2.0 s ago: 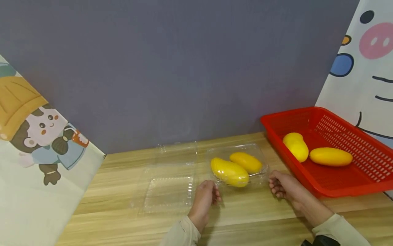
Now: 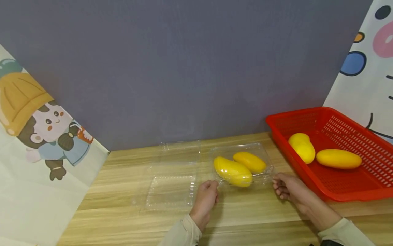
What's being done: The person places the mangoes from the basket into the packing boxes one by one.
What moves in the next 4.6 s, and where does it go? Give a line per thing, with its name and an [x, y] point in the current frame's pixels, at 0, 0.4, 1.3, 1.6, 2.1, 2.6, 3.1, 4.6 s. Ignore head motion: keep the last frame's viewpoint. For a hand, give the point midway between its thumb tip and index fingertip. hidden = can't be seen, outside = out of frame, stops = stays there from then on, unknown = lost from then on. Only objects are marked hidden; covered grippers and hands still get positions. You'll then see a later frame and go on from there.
clear plastic box holding two mangoes: [241, 165] [242, 166] [242, 165] [242, 165] [242, 165] [242, 165] [241, 165] [242, 143]
left hand: [219, 188] [218, 189] [219, 189] [221, 189] [223, 189] [238, 195] [236, 189] [235, 159]
right hand: [276, 183] [276, 182] [276, 182] [276, 182] [275, 178] [264, 176] [256, 186] [259, 157]

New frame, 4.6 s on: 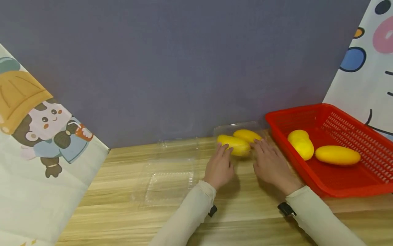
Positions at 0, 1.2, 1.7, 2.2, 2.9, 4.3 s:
open clear plastic clamshell box: [173, 174] [173, 174] [173, 174] [173, 174] [173, 174] [184, 172]
left hand: [233, 156] [237, 155] [223, 164] [154, 163] [139, 179] [155, 183]
right hand: [257, 154] [250, 164] [241, 188] [240, 193] [243, 188] [281, 151]

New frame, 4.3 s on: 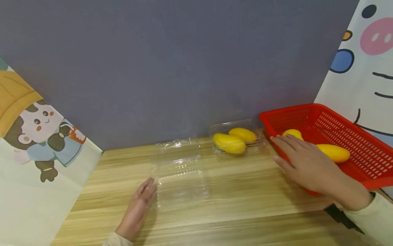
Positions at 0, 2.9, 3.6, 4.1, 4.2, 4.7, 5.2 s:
open clear plastic clamshell box: [181, 173] [192, 167] stops
large curved yellow mango: [294, 137] [294, 125] [270, 135] [242, 150] [233, 152] [210, 161] [203, 169]
left hand: [151, 185] [163, 182] unknown
right hand: [275, 150] [296, 132] [271, 141] [243, 154] [236, 156] [214, 165] [204, 172]

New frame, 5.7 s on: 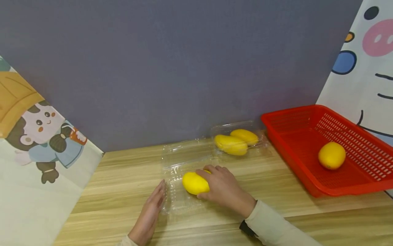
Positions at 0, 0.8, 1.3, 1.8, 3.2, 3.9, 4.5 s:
large curved yellow mango: [199, 184] [193, 187] [193, 187] [189, 189] [185, 191] stops
right hand: [198, 186] [194, 186] [194, 186] [189, 188] [190, 194] [189, 194] [189, 191]

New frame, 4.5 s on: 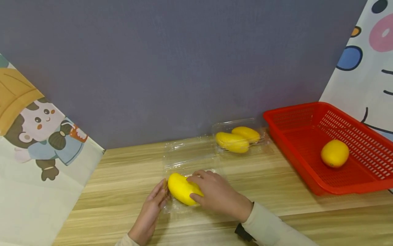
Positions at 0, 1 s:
right hand: [190, 189] [260, 151]

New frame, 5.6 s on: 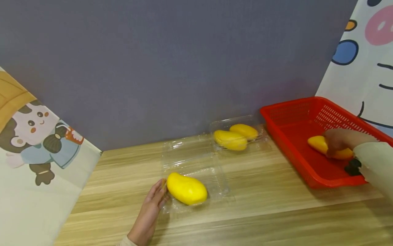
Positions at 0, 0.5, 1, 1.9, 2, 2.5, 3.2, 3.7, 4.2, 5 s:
slim orange-yellow mango: hidden hidden hidden [289, 134] [283, 136] [237, 154] [204, 175] [202, 177] stops

